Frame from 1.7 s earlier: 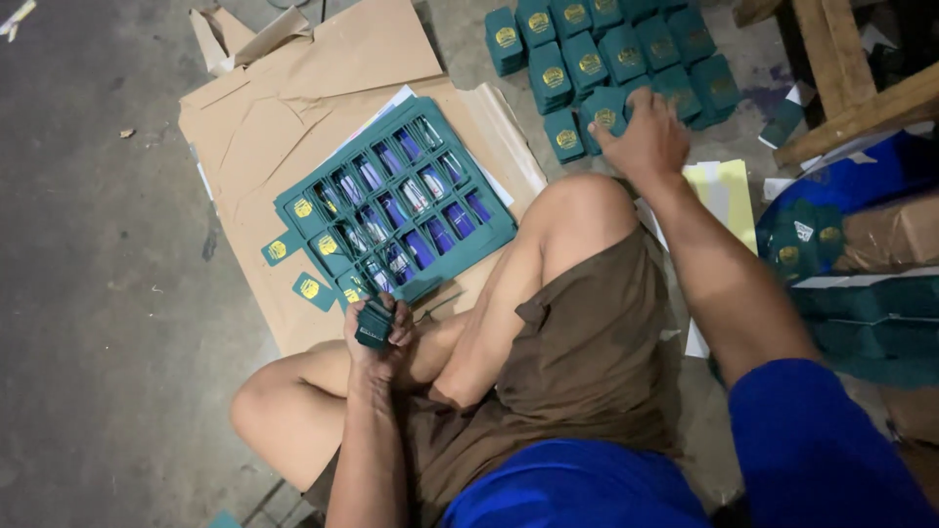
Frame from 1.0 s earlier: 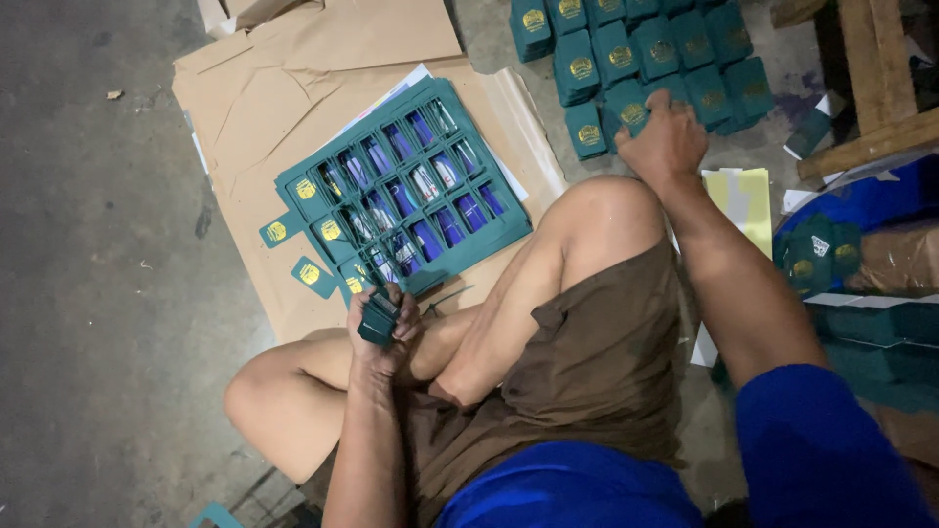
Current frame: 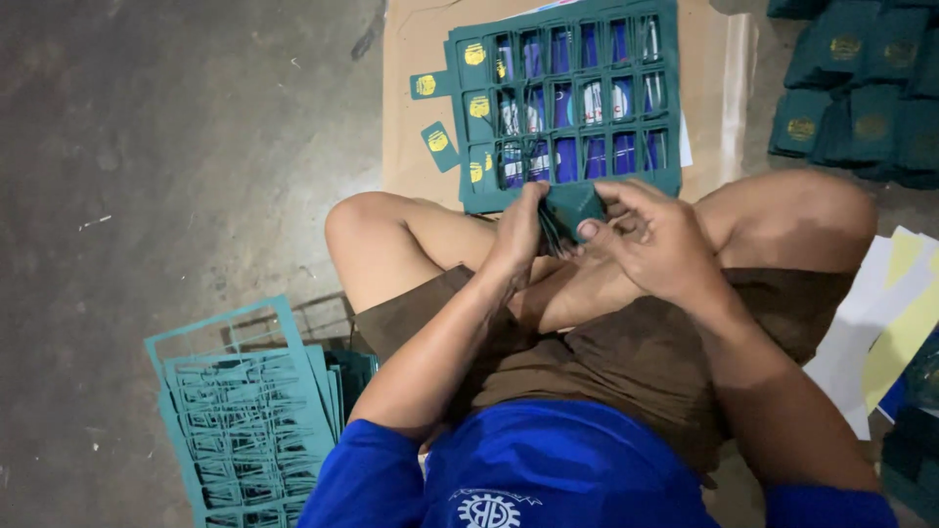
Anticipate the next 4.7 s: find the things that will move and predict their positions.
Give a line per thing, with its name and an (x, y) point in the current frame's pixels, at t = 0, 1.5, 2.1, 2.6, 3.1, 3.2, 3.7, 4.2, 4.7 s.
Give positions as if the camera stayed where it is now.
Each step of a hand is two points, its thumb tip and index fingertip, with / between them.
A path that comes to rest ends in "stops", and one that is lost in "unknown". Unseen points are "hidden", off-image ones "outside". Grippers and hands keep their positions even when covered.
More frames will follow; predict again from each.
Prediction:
small stack of green tags: (569, 213) (578, 220) (582, 212) (597, 194) (599, 195) (603, 196) (762, 113) (859, 104) (836, 122)
left hand: (536, 183)/(561, 199) (551, 192)/(554, 224) (558, 185)/(566, 206) (560, 174)/(578, 172) (597, 183)/(597, 171) (603, 183)/(601, 170) (616, 170)/(623, 137) (506, 173)/(503, 160) (509, 176)/(507, 162)
right hand: (587, 229)/(589, 184) (611, 213)/(606, 221) (617, 218)/(609, 206) (606, 214)/(624, 191) (613, 232)/(628, 193) (619, 232)/(631, 194) (739, 149)/(779, 132) (819, 114)/(871, 113) (794, 128)/(838, 124)

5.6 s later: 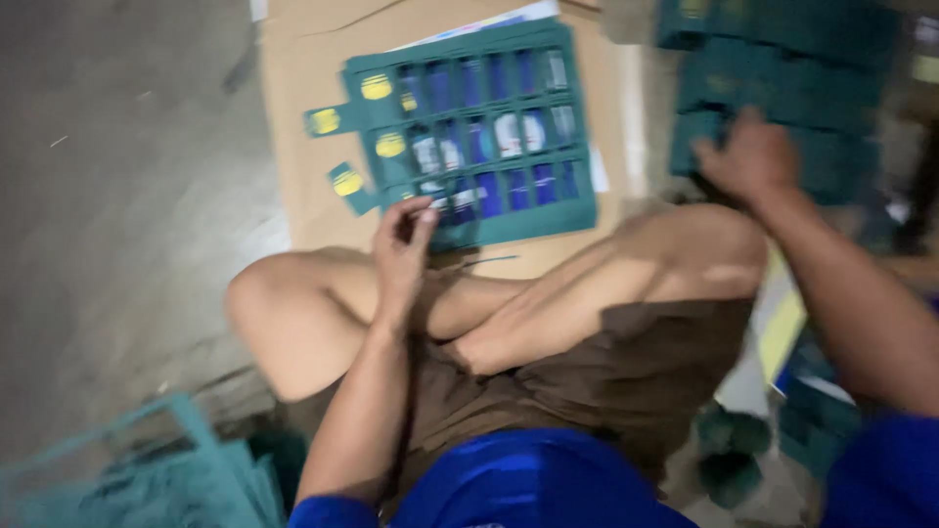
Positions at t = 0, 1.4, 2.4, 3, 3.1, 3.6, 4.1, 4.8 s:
green tag with yellow logo: (351, 188) (398, 150) (384, 139) stops
green tag with yellow logo: (330, 120) (330, 120) (330, 120) (334, 104) (338, 108) (341, 105) (349, 114) (409, 88)
left hand: (429, 214)/(426, 203) (384, 138)/(376, 124) (380, 189)/(379, 191) (344, 118)/(309, 88) (355, 117)/(316, 83) (358, 121)/(319, 94) (342, 119)/(320, 100) (336, 69)/(336, 67)
right hand: (702, 147)/(745, 131) (508, 258)/(491, 226) (511, 216)/(500, 205) (394, 162)/(366, 113) (388, 162)/(359, 111) (390, 169)/(366, 105) (389, 155)/(381, 110) (418, 87)/(421, 75)

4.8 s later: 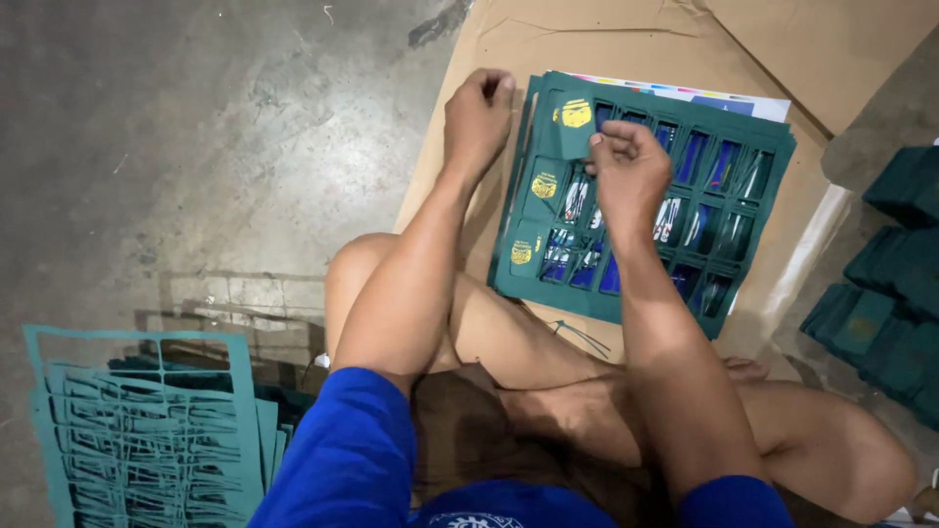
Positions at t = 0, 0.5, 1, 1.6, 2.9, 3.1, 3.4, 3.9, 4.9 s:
green tag with yellow logo: (575, 126) (562, 107) (562, 107) (554, 111) (554, 117) (546, 119) (548, 120) (550, 118) hidden
stack of green die-cut sheets: (643, 208) (643, 208) (643, 208) (632, 196) (626, 199) (621, 202) (623, 201) (629, 205) (632, 205)
left hand: (521, 83)/(518, 77) (517, 96)/(517, 109) (519, 107)/(518, 111) (533, 116)/(524, 115) (543, 120)/(537, 119) (540, 123)/(519, 110) (546, 124)/(526, 112) (548, 123)/(548, 111) (525, 144)/(515, 138)
right hand: (593, 137)/(600, 126) (616, 126)/(614, 106) (565, 127)/(573, 120) (546, 135)/(555, 116) (575, 85)/(562, 110) (571, 89)/(555, 105) (576, 88)/(557, 102) (582, 85)/(562, 97) (550, 114)/(542, 117)

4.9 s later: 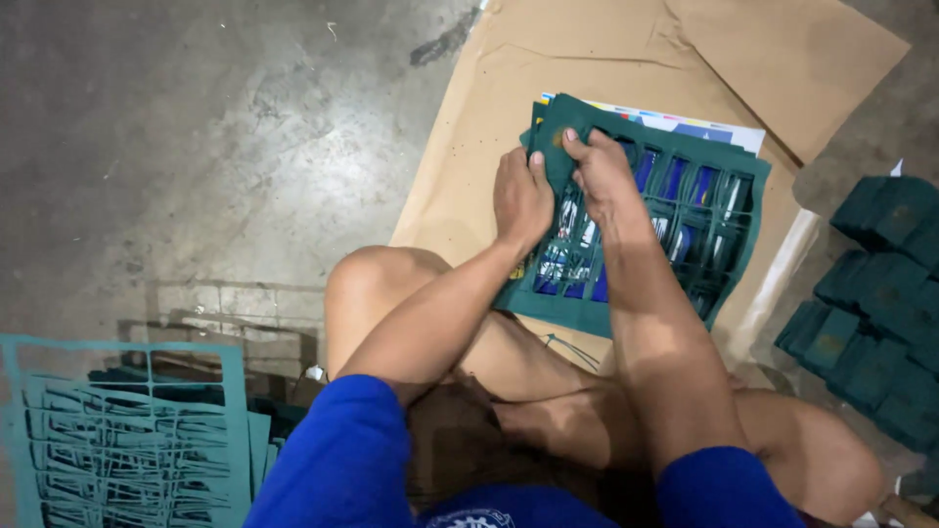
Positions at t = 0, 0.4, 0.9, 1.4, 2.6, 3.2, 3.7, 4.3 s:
stack of green die-cut sheets: (634, 223) (639, 232) (645, 236) (643, 238) (640, 242) (643, 237) (631, 235) (632, 236)
right hand: (566, 130)/(557, 133) (590, 120)/(564, 128) (592, 131)/(577, 149) (598, 134)/(578, 145) (579, 140)/(579, 159) (591, 141)/(579, 149) (564, 150)/(572, 145) (576, 146)/(569, 142)

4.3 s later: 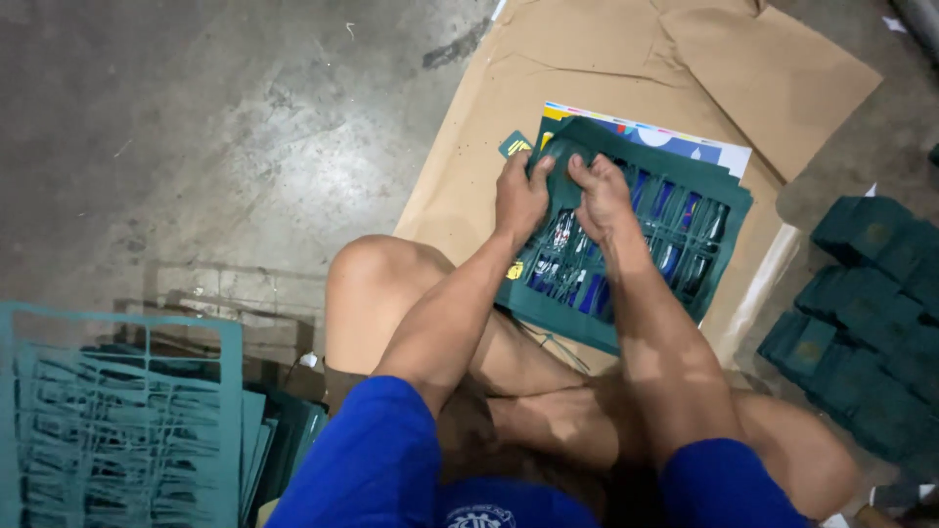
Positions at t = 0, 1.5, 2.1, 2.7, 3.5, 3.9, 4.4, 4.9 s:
left hand: (547, 154)/(534, 151) (563, 162)/(555, 165) (554, 159)/(542, 158) (554, 158)/(540, 160) (569, 152)/(547, 144) (568, 157)/(552, 149) (565, 158)/(551, 143) (545, 144)/(552, 133)
right hand: (572, 153)/(565, 150) (587, 155)/(588, 161) (574, 159)/(579, 165) (561, 161)/(573, 171) (571, 160)/(581, 171) (575, 160)/(584, 171) (573, 161)/(581, 171) (588, 162)/(592, 172)

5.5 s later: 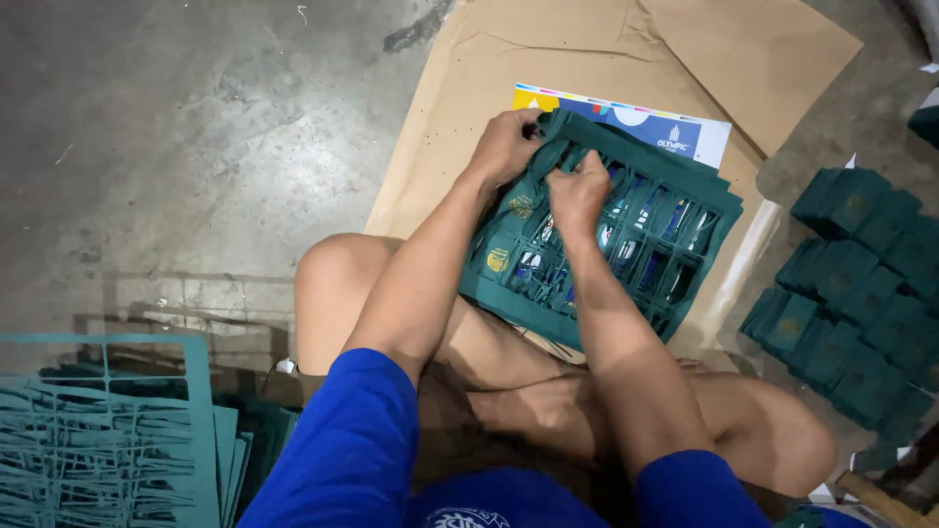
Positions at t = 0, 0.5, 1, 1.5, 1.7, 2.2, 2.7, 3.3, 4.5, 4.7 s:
fanned bunch of green tags: hidden hidden hidden (546, 147) (548, 135) (522, 125) (472, 94) (457, 98) (555, 168) (557, 167)
left hand: (549, 143)/(546, 132) (547, 156)/(551, 133) (549, 145)/(541, 129) (552, 142)/(552, 130) (552, 130)/(556, 119) (499, 91)/(524, 95) (430, 78)/(444, 77) (417, 80)/(432, 76) (542, 135)/(545, 130) (545, 131)/(547, 128)
right hand: (550, 162)/(563, 163) (617, 118)/(566, 124) (611, 136)/(581, 132) (622, 140)/(593, 135) (622, 138)/(591, 127) (626, 135)/(598, 124) (624, 130)/(599, 127) (575, 156)/(586, 163) (583, 164)/(577, 168) (599, 159)/(601, 155)

